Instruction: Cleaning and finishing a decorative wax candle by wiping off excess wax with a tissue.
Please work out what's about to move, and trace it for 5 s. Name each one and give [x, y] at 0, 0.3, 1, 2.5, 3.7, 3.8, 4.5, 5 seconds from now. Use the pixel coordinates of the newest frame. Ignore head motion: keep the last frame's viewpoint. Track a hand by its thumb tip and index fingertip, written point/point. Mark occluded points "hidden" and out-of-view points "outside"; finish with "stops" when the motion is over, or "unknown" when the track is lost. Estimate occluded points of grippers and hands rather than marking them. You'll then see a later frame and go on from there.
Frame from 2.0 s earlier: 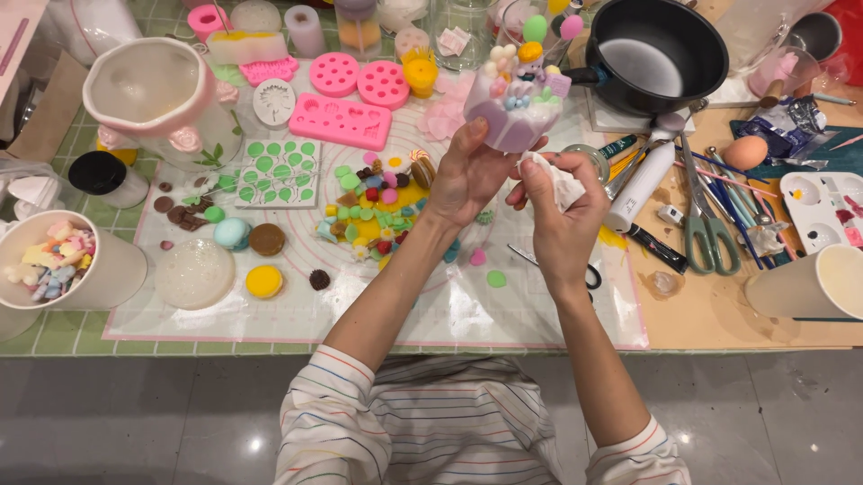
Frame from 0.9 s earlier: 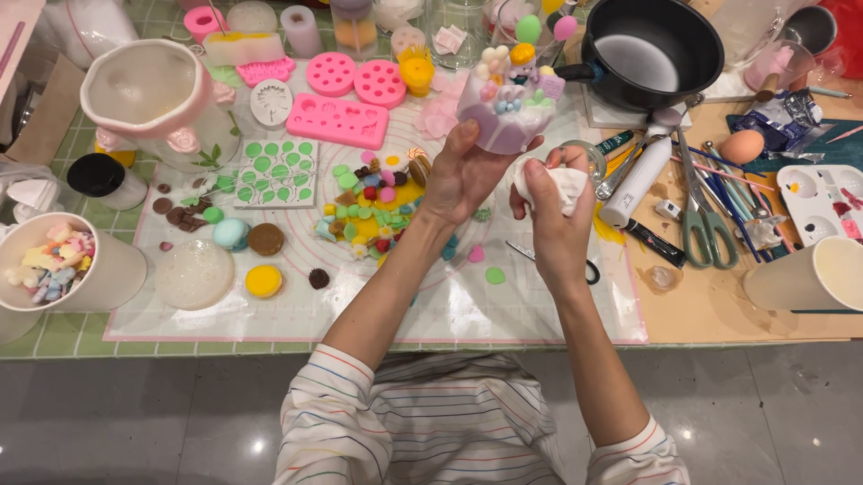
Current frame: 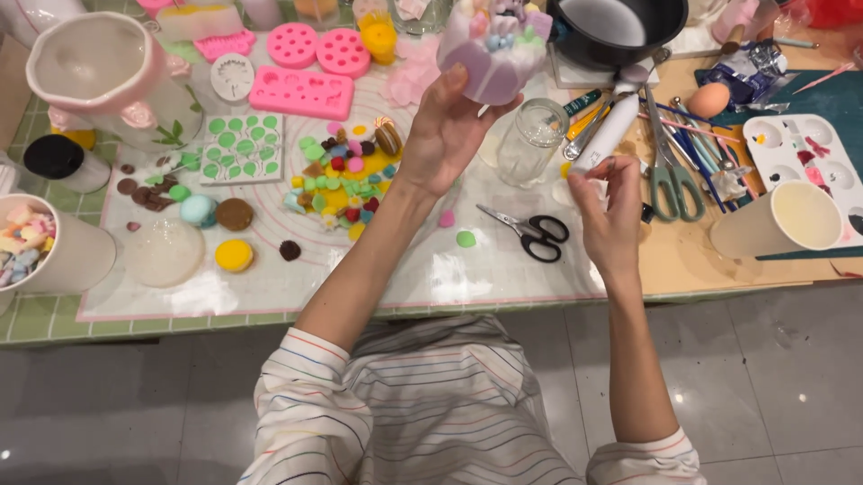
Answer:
decorated purple cake candle: [494, 54] [497, 65] [560, 105] [502, 63] [498, 70] stops
crumpled white tissue: [599, 193] [576, 178] [606, 155] [501, 125] [512, 142] stops
left hand: [453, 75]/[489, 52] [456, 95]/[499, 63] [515, 126]/[561, 88] [456, 75]/[515, 65] [451, 80]/[517, 66] [452, 84]/[517, 70] stops
right hand: [580, 175]/[588, 171] [578, 182]/[577, 179] [640, 146]/[617, 145] [503, 125]/[506, 107] [525, 122]/[543, 128] [525, 115]/[538, 120] stops

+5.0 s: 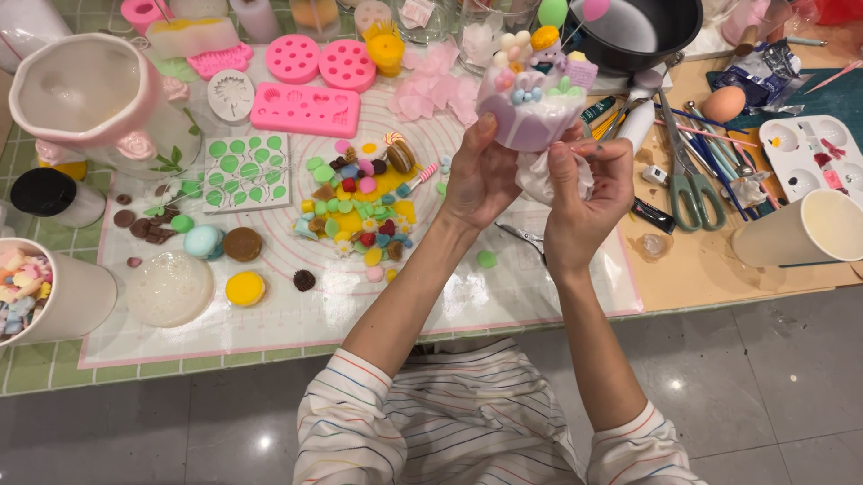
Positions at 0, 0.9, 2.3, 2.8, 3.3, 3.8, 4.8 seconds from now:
crumpled white tissue: [547, 176] [538, 173] [536, 185] stops
left hand: [487, 121]/[549, 102] [478, 113]/[529, 103] [483, 119]/[530, 102] [485, 122]/[530, 107] [483, 120]/[535, 102] [483, 121]/[521, 102] [487, 126]/[524, 105]

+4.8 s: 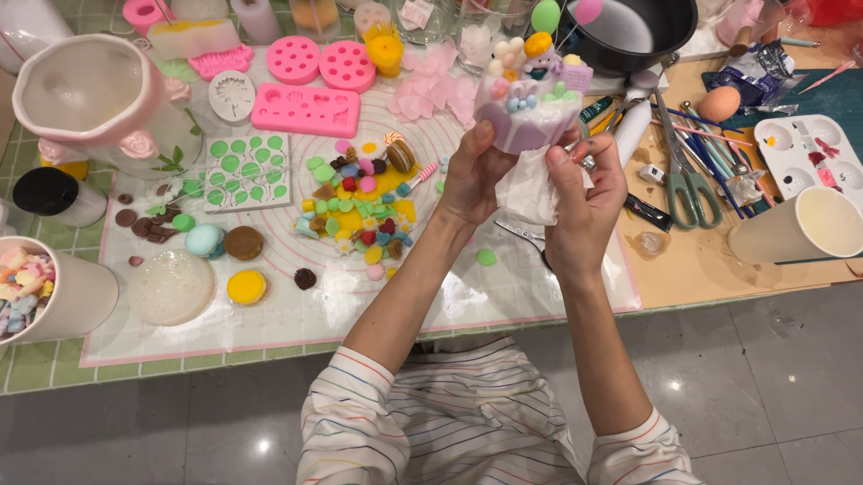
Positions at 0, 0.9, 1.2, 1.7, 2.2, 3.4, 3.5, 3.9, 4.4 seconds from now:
crumpled white tissue: [531, 186] [529, 220] [541, 212] [533, 210] [535, 213] [536, 209] [537, 210] [529, 224] [531, 219]
left hand: [483, 126]/[520, 106] [473, 125]/[542, 101] [472, 123]/[542, 98] [474, 125]/[547, 126] [475, 125]/[553, 118] stops
right hand: [557, 154]/[575, 162] [531, 179]/[550, 179] [565, 174]/[562, 169] [562, 147]/[537, 156] [558, 153]/[539, 166] [540, 161]/[529, 166] [530, 170]/[525, 168] [540, 166]/[520, 184] [540, 158]/[518, 173]

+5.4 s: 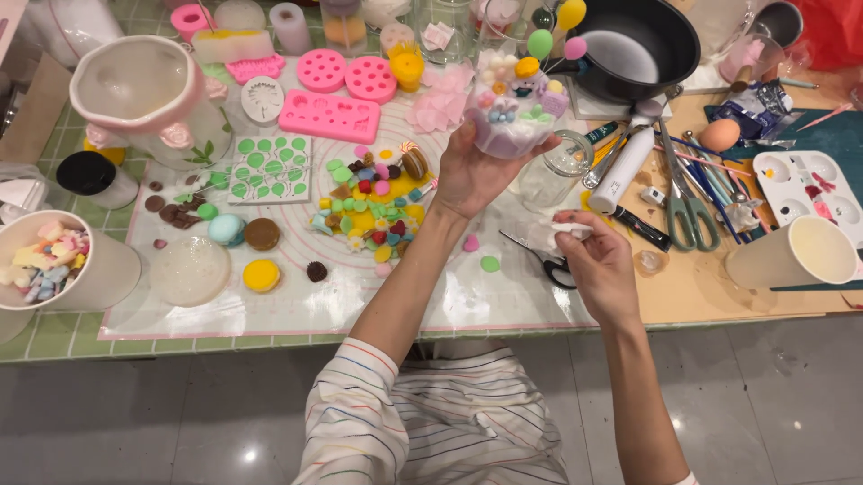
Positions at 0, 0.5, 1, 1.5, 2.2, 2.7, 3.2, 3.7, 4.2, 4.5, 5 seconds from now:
crumpled white tissue: [566, 232] [555, 240] [546, 205] [545, 194] [555, 207] [558, 200] [542, 197] [548, 190] [559, 184] [557, 187] [547, 191]
left hand: [463, 126]/[515, 88] [466, 124]/[513, 92] [468, 124]/[513, 90] [470, 125]/[517, 93] [470, 126]/[518, 92] [457, 117]/[526, 96] [461, 119]/[536, 102] [472, 122]/[547, 118] [475, 129]/[549, 127] [477, 129]/[545, 113] [481, 131]/[555, 132]
right hand: [561, 237]/[558, 223] [573, 200]/[553, 211] [539, 201]/[523, 193] [539, 193]/[534, 185] [554, 209]/[558, 191] [549, 197]/[551, 183] [534, 192]/[531, 184] [543, 184]/[543, 177] [555, 176]/[556, 172] [548, 179]/[550, 177] [551, 178]/[544, 169]

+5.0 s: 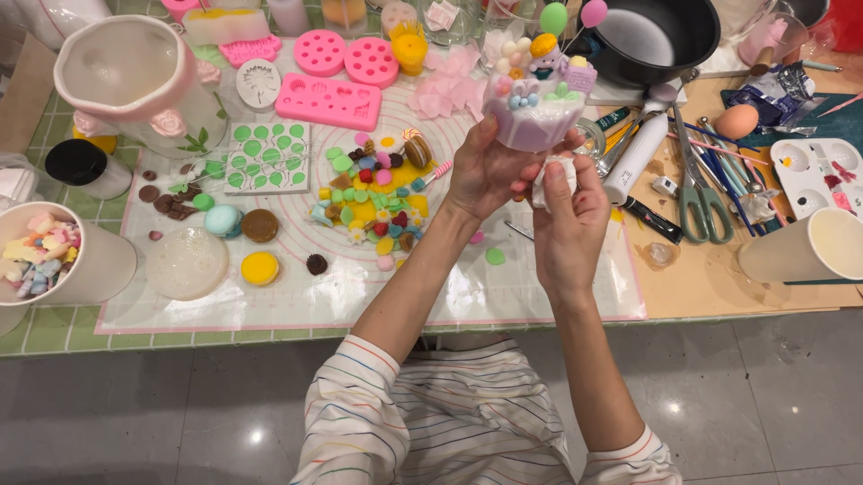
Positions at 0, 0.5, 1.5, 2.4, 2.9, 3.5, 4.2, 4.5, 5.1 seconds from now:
decorated purple cake candle: [535, 104] [537, 106] [542, 110] [549, 113] [549, 112] [536, 93] [579, 141] [595, 144] [676, 124]
crumpled white tissue: [554, 181] [552, 178] [550, 177] [563, 179] [564, 180] [561, 220] hidden hidden hidden
left hand: [485, 116]/[563, 117] [490, 123]/[540, 121] [503, 132]/[539, 112] [514, 140]/[544, 92] [512, 137]/[547, 95] [482, 107]/[544, 73] [509, 137]/[569, 148] [529, 136]/[568, 151] [579, 104]/[605, 123]
right hand: [559, 167]/[551, 157] [572, 157]/[565, 135] [575, 153]/[563, 137] [582, 151]/[572, 143] [578, 155]/[576, 156] [548, 210]/[554, 196] [648, 170]/[531, 172] [655, 165]/[544, 166] [728, 157]/[616, 127]

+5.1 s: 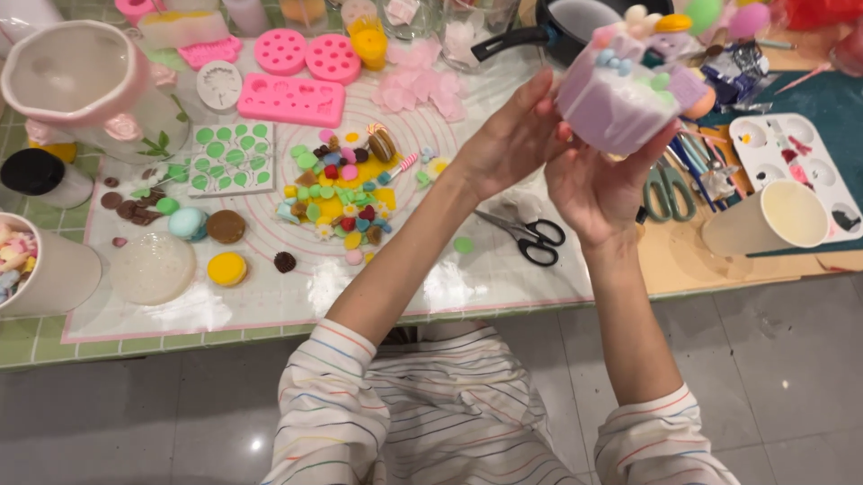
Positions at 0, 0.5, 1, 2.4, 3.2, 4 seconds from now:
decorated purple cake candle: [623, 100] [650, 124] [645, 113] [608, 140] stops
crumpled white tissue: hidden hidden [535, 119] [553, 144] [553, 144] [555, 152]
left hand: [532, 86]/[559, 104] [535, 201]/[525, 189] [547, 131]/[536, 115] [554, 161]/[556, 140] [552, 160]/[555, 139] [553, 166]/[556, 148]
right hand: [673, 129]/[568, 107] [697, 154]/[619, 116] [688, 148]/[608, 107] [632, 178]/[586, 129] [633, 176]/[591, 131] [637, 175]/[576, 132]

